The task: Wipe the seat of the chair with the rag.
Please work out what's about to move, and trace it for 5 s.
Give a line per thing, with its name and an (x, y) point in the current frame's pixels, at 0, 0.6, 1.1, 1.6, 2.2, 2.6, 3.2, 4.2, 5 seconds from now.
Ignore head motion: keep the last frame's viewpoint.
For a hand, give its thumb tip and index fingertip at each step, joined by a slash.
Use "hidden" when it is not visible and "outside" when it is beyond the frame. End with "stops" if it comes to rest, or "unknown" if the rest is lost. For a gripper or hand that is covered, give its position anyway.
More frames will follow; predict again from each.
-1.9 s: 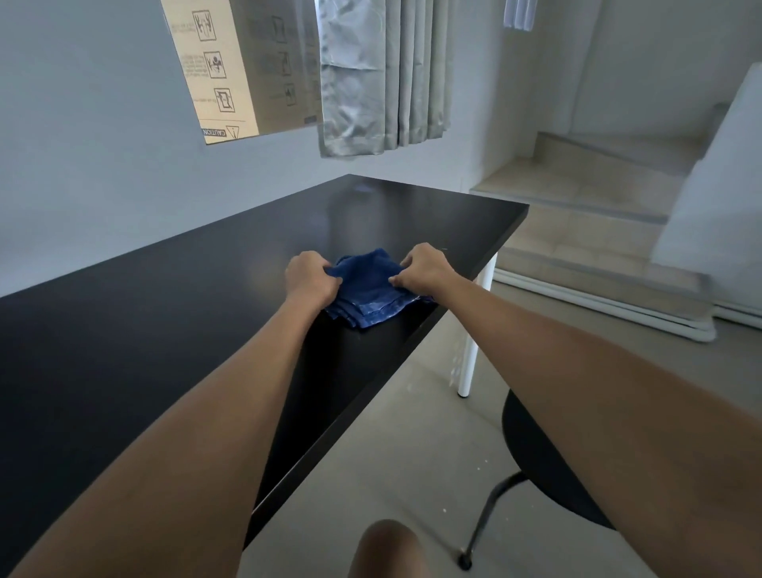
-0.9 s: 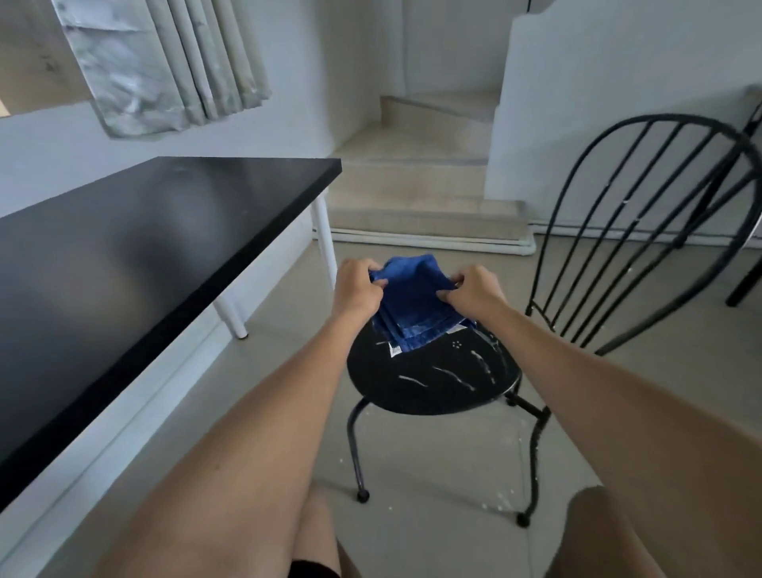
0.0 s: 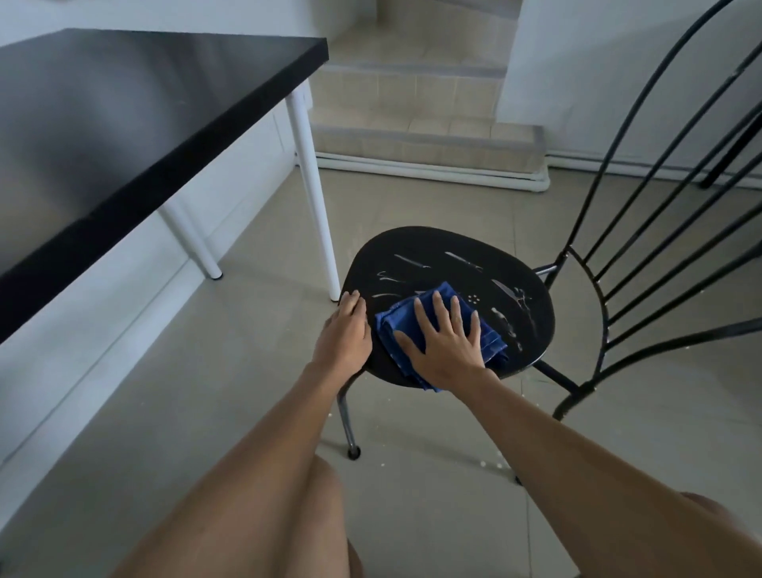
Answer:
blue rag: (433, 331) (502, 325) (464, 333) (438, 336) (441, 327) (513, 285) (506, 281) (453, 268) (489, 246)
left hand: (363, 316)/(360, 293) (371, 319)/(359, 291) (363, 321)/(349, 293) (369, 323)/(355, 293) (367, 318)/(353, 289) (363, 314)/(352, 286) stops
right hand: (400, 330)/(420, 298) (467, 324)/(485, 292) (433, 337)/(438, 303) (402, 338)/(408, 304) (401, 335)/(413, 300) (467, 276)/(491, 256) (467, 277)/(484, 254) (418, 273)/(428, 247) (458, 240)/(470, 225)

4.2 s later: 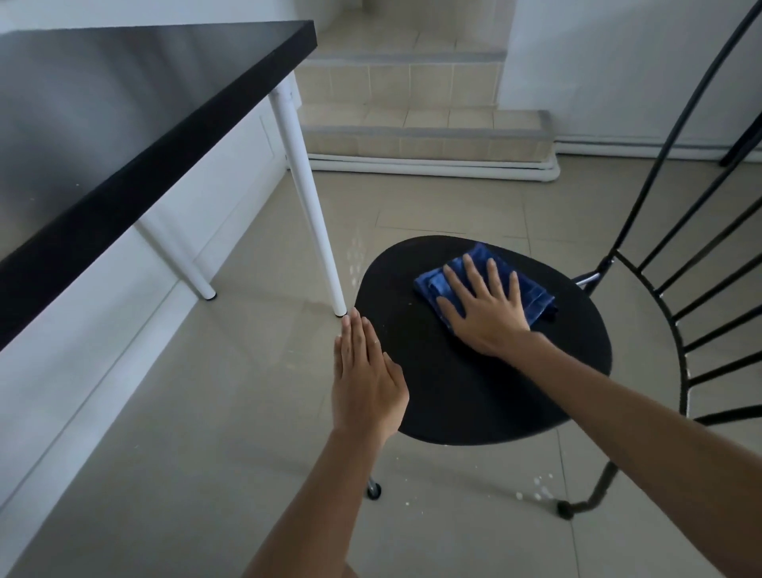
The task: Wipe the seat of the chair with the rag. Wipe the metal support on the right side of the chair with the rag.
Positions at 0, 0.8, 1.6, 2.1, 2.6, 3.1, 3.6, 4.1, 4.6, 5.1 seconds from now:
blue rag: (482, 288) (519, 257) (533, 285) (576, 345) (568, 367) (553, 377) (580, 397) (657, 472) outside (662, 434)
left hand: (383, 352)/(360, 314) (383, 353)/(359, 315) (410, 328)/(395, 293) (443, 322)/(425, 289) (467, 343)/(445, 307) (451, 350)/(447, 315) (476, 376)/(461, 335) (566, 393)/(559, 348) stops
right hand: (441, 297)/(449, 264) (482, 253)/(494, 233) (493, 286)/(503, 256) (526, 337)/(550, 303) (515, 363)/(545, 325) (498, 371)/(525, 332) (555, 394)/(565, 363) (680, 476)/(651, 454) outside (671, 435)/(688, 415)

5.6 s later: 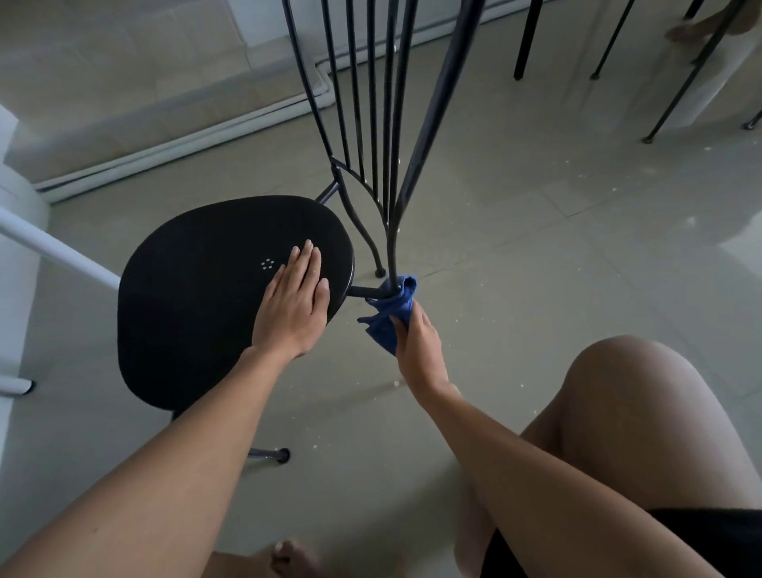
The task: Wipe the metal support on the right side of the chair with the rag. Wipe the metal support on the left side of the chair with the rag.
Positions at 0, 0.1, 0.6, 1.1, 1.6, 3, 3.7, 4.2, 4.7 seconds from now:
blue rag: (389, 312) (388, 313) (400, 332) (393, 307) (393, 314) (381, 288) (308, 307) (241, 332) (254, 323)
left hand: (321, 280)/(313, 247) (323, 279)/(315, 247) (320, 279)/(312, 245) (318, 279)/(309, 247) (320, 279)/(311, 246) (314, 279)/(306, 249) (216, 336)/(198, 306) (173, 321)/(146, 298) (278, 312)/(248, 280)
right hand: (397, 315)/(394, 303) (388, 315)/(390, 300) (401, 349)/(406, 330) (394, 324)/(391, 293) (397, 331)/(388, 305) (379, 318)/(381, 275) (266, 317)/(265, 276) (216, 275)/(226, 254) (296, 288)/(289, 255)

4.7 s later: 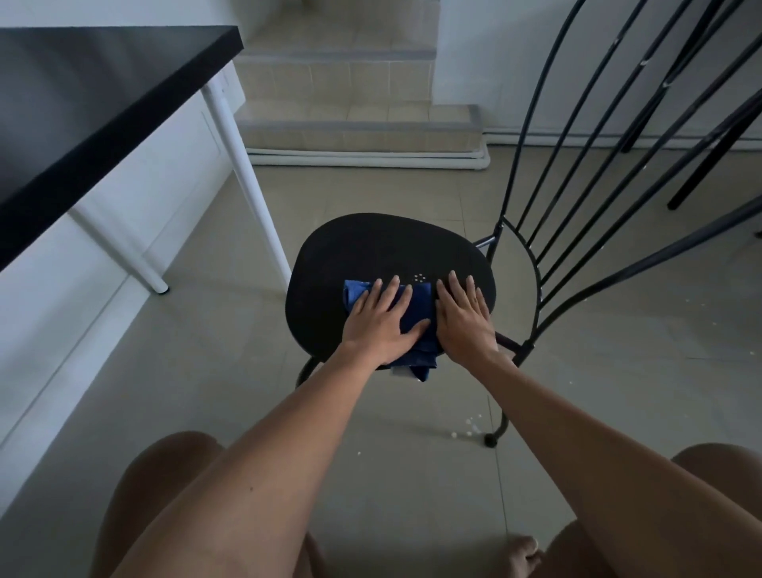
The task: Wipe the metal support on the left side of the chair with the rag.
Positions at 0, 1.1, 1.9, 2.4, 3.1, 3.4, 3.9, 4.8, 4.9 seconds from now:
blue rag: (399, 319) (297, 368) (310, 391) (318, 386) (318, 386) (326, 414) (316, 393) (323, 408) (329, 420)
left hand: (426, 319)/(407, 284) (281, 359)/(263, 332) (306, 384)/(289, 354) (309, 382)/(306, 381) (309, 380)/(308, 382) (317, 410)/(315, 406) (311, 390)/(310, 392) (319, 410)/(317, 409) (323, 420)/(321, 419)
right hand: (442, 307)/(446, 278) (327, 314)/(329, 288) (325, 313)/(326, 289) (325, 313)/(327, 288) (324, 314)/(326, 290) (324, 313)/(325, 287) (304, 317)/(304, 293) (305, 311)/(304, 286) (305, 312)/(304, 286)

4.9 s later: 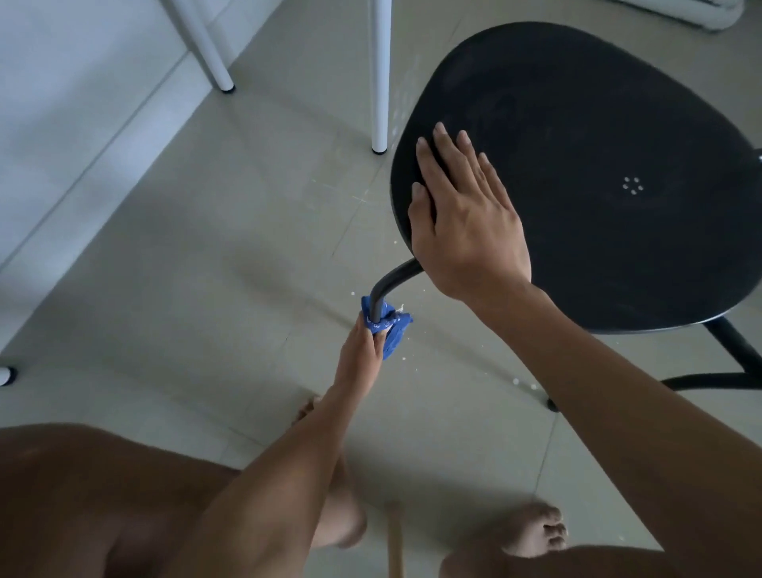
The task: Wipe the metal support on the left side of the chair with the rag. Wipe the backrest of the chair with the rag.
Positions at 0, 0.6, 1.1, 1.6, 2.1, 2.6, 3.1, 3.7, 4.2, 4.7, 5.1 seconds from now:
blue rag: (387, 324) (386, 331) (393, 308) (396, 248) (552, 196) (641, 210) (647, 187) outside hidden hidden hidden
left hand: (380, 323)/(377, 319) (381, 332)/(378, 332) (394, 299)/(385, 295) (391, 227)/(370, 262) (617, 202)/(570, 201) (672, 257)/(641, 159) (657, 212)/(650, 165) outside unknown
right hand: (425, 185)/(433, 137) (424, 182)/(432, 134) (419, 193)/(424, 143) (509, 235)/(528, 183) (648, 258)/(686, 206) (679, 255)/(715, 207) (708, 264)/(755, 212) unknown

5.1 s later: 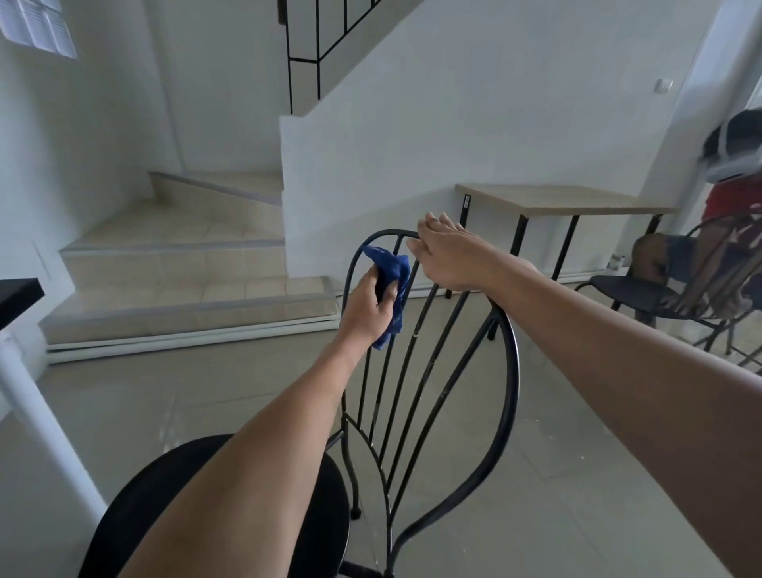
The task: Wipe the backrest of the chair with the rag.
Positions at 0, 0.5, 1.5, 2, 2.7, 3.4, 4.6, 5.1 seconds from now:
blue rag: (389, 290) (380, 313) (362, 406) (392, 270) (365, 327) (395, 355) (401, 336) (378, 432)
left hand: (392, 279)/(392, 271) (386, 311)/(382, 305) (366, 408)/(364, 410) (398, 271)/(391, 266) (371, 325)/(369, 325) (393, 362)/(390, 354) (400, 340)/(397, 335) (376, 433)/(376, 430)
right hand: (415, 242)/(423, 215) (410, 242)/(423, 219) (416, 243)/(419, 220) (417, 243)/(419, 226) (429, 239)/(418, 219) stops

